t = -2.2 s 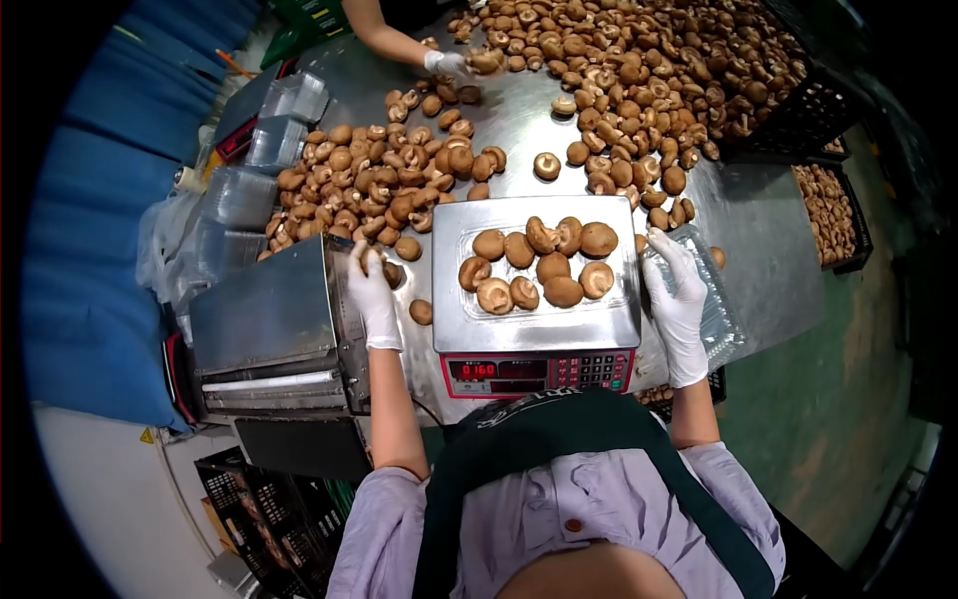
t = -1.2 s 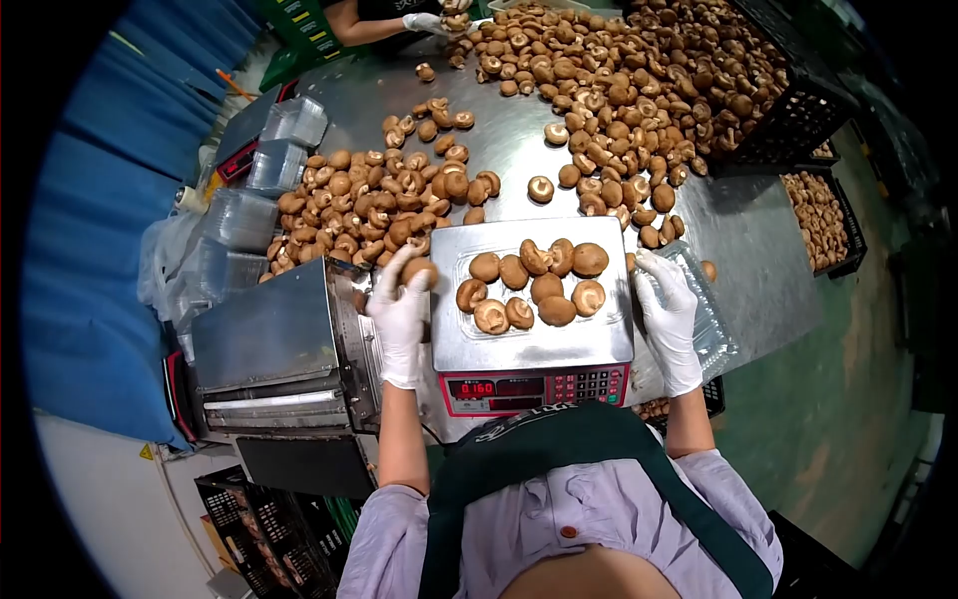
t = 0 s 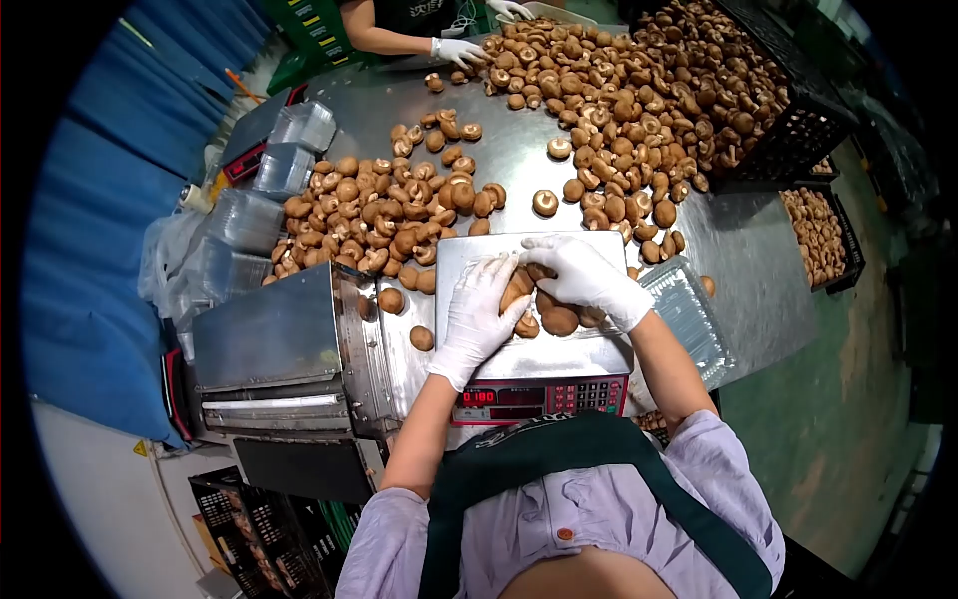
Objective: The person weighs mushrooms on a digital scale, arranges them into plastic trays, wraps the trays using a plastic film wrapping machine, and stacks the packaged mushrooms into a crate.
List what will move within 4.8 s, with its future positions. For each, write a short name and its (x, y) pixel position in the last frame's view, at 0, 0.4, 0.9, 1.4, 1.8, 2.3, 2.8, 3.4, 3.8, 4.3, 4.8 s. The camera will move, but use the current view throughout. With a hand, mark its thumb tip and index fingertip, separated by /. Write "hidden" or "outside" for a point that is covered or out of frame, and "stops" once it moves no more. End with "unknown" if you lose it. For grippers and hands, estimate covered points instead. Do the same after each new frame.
clear plastic tray of mushrooms: (539, 299) (539, 299) (539, 299) (539, 299) (539, 299) (530, 305) (342, 347) (235, 359) (222, 367) (222, 367) (258, 346)
large brown mushroom: (510, 295) (510, 298) (508, 297) (505, 298) (501, 298) (494, 294) (318, 338) (219, 357) (203, 369) (203, 369) (251, 344)
round brown mushroom: (533, 271) (557, 250) (544, 274) (548, 273) (548, 273) (539, 270) (353, 309) (233, 338) (217, 350) (217, 350) (253, 328)
sheet of clear plastic film: hidden hidden hidden hidden hidden hidden hidden (275, 404) (274, 403) (185, 426) (274, 330)
left hand: (525, 299)/(513, 259) (521, 299)/(513, 263) (519, 295)/(511, 264) (504, 283)/(489, 254) (425, 289)/(418, 274) (452, 303)/(456, 296) (292, 345)/(299, 334) (216, 355)/(221, 346) (223, 415)/(225, 411) (134, 424)/(135, 423) (212, 334)/(217, 319)
right hand: (541, 280)/(518, 253) (552, 273)/(567, 239) (558, 287)/(549, 259) (582, 270)/(575, 235) (648, 283)/(649, 265) (618, 300)/(625, 292) (445, 325)/(457, 311) (289, 349)/(302, 340) (313, 419)/(303, 405) (220, 472)/(233, 487) (293, 306)/(298, 294)

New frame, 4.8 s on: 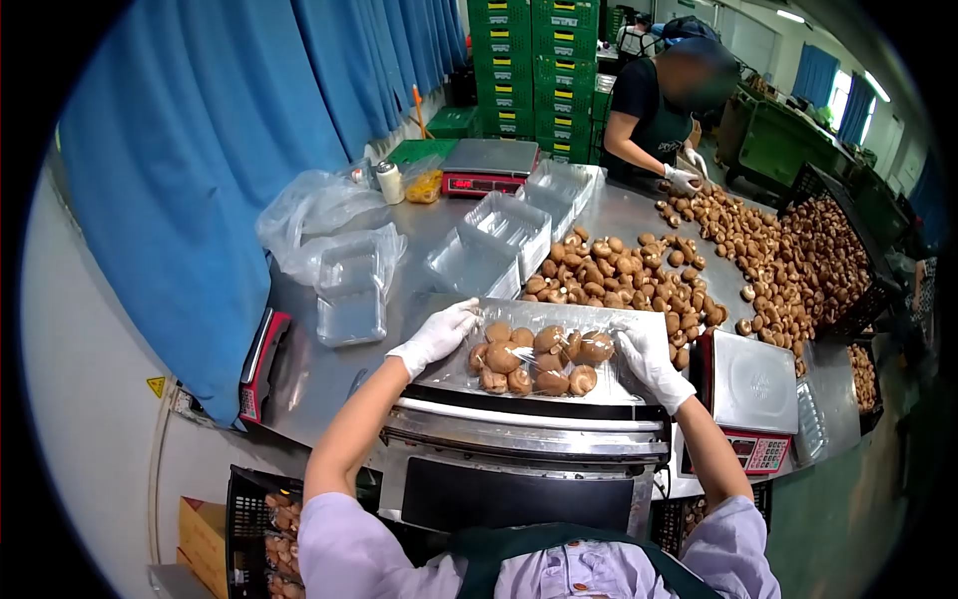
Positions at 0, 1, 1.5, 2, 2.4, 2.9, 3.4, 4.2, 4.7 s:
clear plastic tray of mushrooms: (539, 361) (529, 511) (535, 532) (576, 561) (567, 580) (541, 556) (336, 535) (325, 529) hidden
large brown mushroom: (503, 356) (490, 516) (496, 520) (504, 559) (519, 574) (510, 574) hidden hidden hidden
round brown mushroom: (549, 340) (539, 496) hidden hidden hidden hidden hidden hidden hidden
sheet of clear plastic film: (542, 353) (529, 506) (534, 523) (573, 554) (558, 575) (542, 546) (332, 534) hidden hidden
left hand: (470, 323)/(478, 310) (452, 504)/(451, 509) (430, 499)/(433, 508) (525, 580)/(534, 571) outside/(563, 583) (445, 538)/(449, 518) (298, 560)/(317, 549) (288, 523)/(297, 519) (214, 448)/(189, 442)
right hand: (617, 336)/(613, 328) (609, 510)/(609, 514) (645, 498)/(650, 495) (600, 536)/(588, 549) (664, 577)/(614, 598) (530, 550)/(525, 549) (511, 498)/(507, 498) (501, 503)/(500, 500) (527, 534)/(521, 525)

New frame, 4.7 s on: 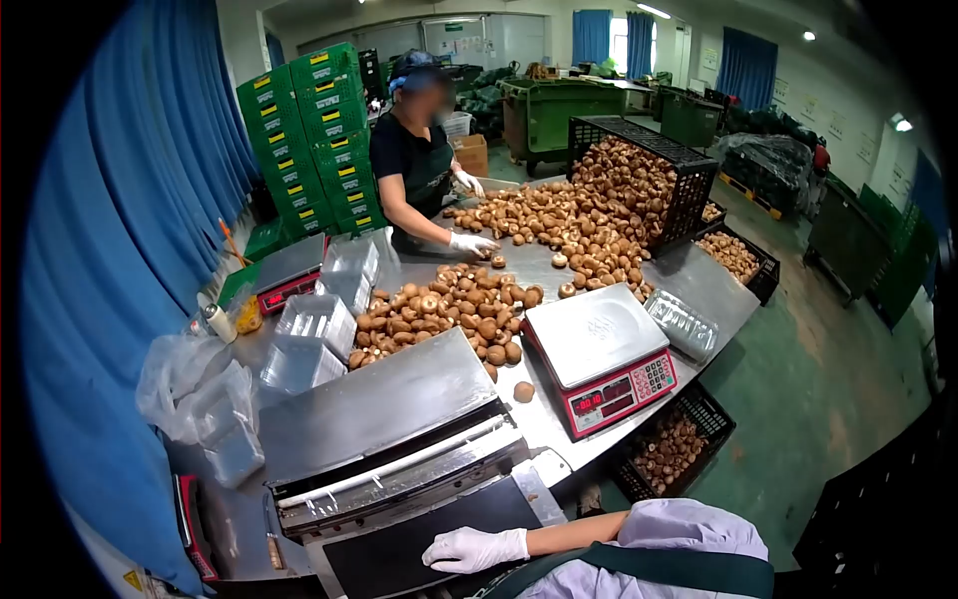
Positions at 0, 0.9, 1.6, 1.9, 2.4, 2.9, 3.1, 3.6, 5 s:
clear plastic tray of mushrooms: (681, 325) (674, 323) (677, 316) (606, 331) (597, 336) stops
brown mushroom with white stem: (567, 291) (567, 291) (567, 291) (567, 291) (566, 289) (513, 305) hidden hidden hidden
handful of brown mushrooms: hidden (516, 296) (516, 296) (516, 296) (516, 296) (495, 289) (498, 291) (510, 265) (632, 282)
left hand: (172, 587)/(156, 589) (532, 406)/(528, 399) (535, 389)/(524, 388) (512, 413)/(508, 421) (469, 352)/(484, 347) (460, 301)/(481, 296) (468, 305)/(485, 302) (481, 276)/(492, 272) (535, 338)/(522, 326)
right hand: (442, 566)/(434, 561) (679, 346)/(680, 344) (688, 295)/(688, 296) (643, 319)/(638, 314) (566, 264)/(562, 277) (497, 278)/(495, 283) (501, 287)/(494, 286) (515, 266)/(504, 256) (632, 339)/(628, 297)

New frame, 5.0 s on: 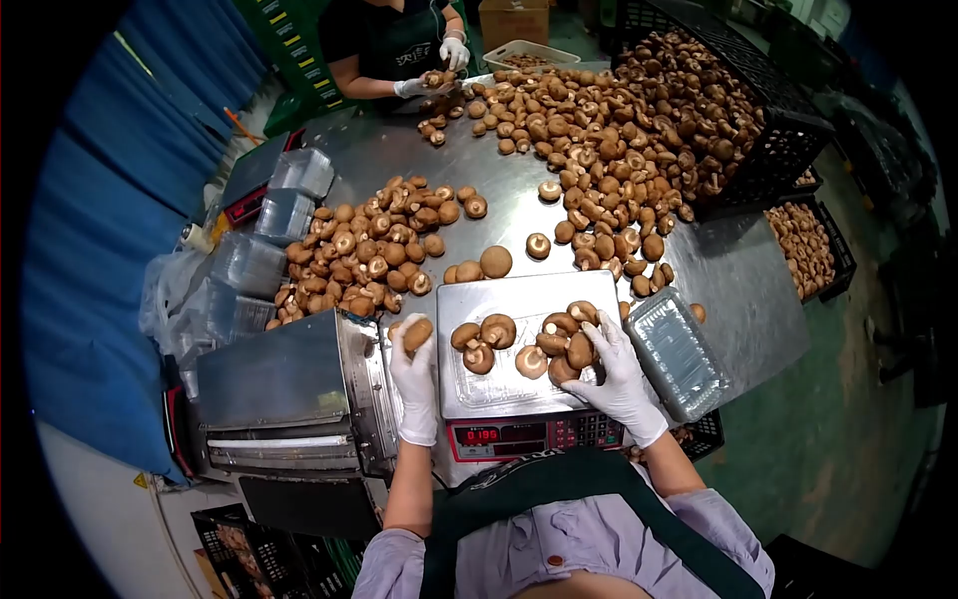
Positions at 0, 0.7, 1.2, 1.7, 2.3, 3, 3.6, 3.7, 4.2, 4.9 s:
clear plastic tray of mushrooms: (527, 350) (527, 350) (527, 350) (527, 350) (527, 350) (527, 350) (527, 350) (527, 350) (528, 353) (436, 369)
handful of brown mushrooms: (560, 343) (513, 354) (513, 354) (513, 354) (524, 353) (527, 352) (527, 352) (527, 352) (527, 350) (435, 367)
oval brown mushroom: (418, 334) (443, 351) (498, 383) (487, 387) (487, 387) (487, 387) (487, 387) (487, 387) (487, 386) (390, 402)
round brown mushroom: (579, 350) (604, 371) (528, 359) (511, 347) (518, 354) (516, 350) (516, 350) (516, 350) (515, 349) (415, 365)
tan mushroom with pale underside: (531, 361) (531, 361) (531, 361) (531, 361) (531, 361) (531, 361) (531, 361) (531, 361) (526, 367) (440, 378)
left hand: (427, 340)/(415, 319) (439, 367)/(426, 339) (489, 393)/(463, 352) (418, 372)/(393, 338) (528, 375)/(525, 326) (407, 343)/(393, 317) (410, 367)/(400, 351) (422, 370)/(411, 353) (454, 372)/(447, 359) (357, 387)/(352, 370)
right hand: (566, 387)/(584, 325) (586, 385)/(603, 337) (514, 377)/(529, 315) (627, 322)/(638, 291) (558, 349)/(562, 314) (650, 313)/(652, 291) (634, 320)/(631, 310) (630, 322)/(629, 312) (607, 334)/(605, 327) (521, 354)/(524, 355)

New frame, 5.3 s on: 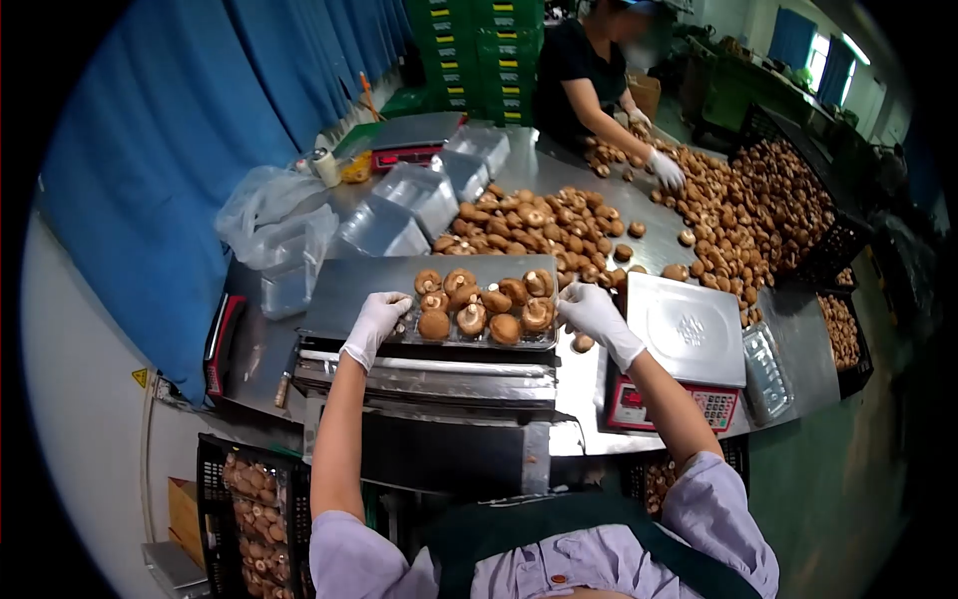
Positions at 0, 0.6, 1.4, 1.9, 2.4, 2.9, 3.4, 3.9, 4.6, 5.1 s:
clear plastic tray of mushrooms: (482, 307) (427, 303) stops
sheet of clear plastic film: hidden hidden hidden hidden hidden hidden hidden hidden (407, 372) (375, 267)
handful of brown mushrooms: (482, 305) (433, 301) (436, 307) stops
oval brown mushroom: (434, 325) hidden hidden hidden hidden hidden hidden hidden (368, 321) (368, 321)
tan mushroom with pale underside: (472, 319) (430, 320) (660, 386) (671, 270) (671, 270) (671, 270) hidden hidden hidden hidden
small brown mushroom: hidden hidden hidden hidden (571, 314) (586, 264) (411, 292) (397, 308) (405, 323) (405, 323)
left hand: (413, 301)/(416, 303) (414, 317)/(414, 306) (409, 308)/(413, 272) (412, 321)/(419, 291) (414, 321)/(418, 291) (412, 318)/(419, 290) (415, 323)/(402, 264) (400, 320)/(393, 261) (333, 368)/(338, 362) (276, 234)/(280, 228)
right hand: (558, 302)/(562, 310) (488, 302)/(502, 302) (639, 392)/(662, 365) (707, 381)/(718, 370) (562, 294)/(577, 278) (572, 257)/(576, 251) (415, 306)/(407, 279) (399, 314)/(395, 298) (515, 389)/(501, 380) (522, 221)/(522, 206)

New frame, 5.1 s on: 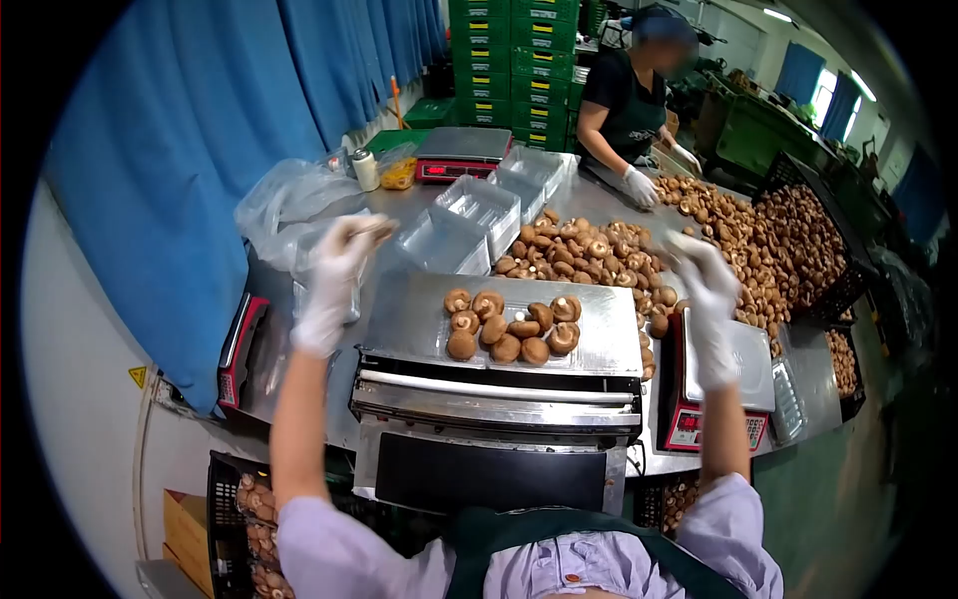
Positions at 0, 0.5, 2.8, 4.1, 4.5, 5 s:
clear plastic tray of mushrooms: (512, 328) (512, 331) (528, 545) (282, 539) hidden hidden
sheet of clear plastic film: (518, 292) (512, 325) (524, 542) (281, 539) hidden hidden
handful of brown mushrooms: (512, 328) (512, 332) (532, 542) (282, 538) hidden hidden
left hand: (376, 236)/(379, 230) (441, 298)/(445, 301) (515, 517)/(524, 517) (277, 560)/(284, 563) (285, 478)/(279, 459) outside
right hand: (668, 264)/(667, 250) (587, 322)/(585, 329) (527, 541)/(474, 542) (493, 484)/(490, 485) (488, 489)/(486, 489) (616, 473)/(613, 470)

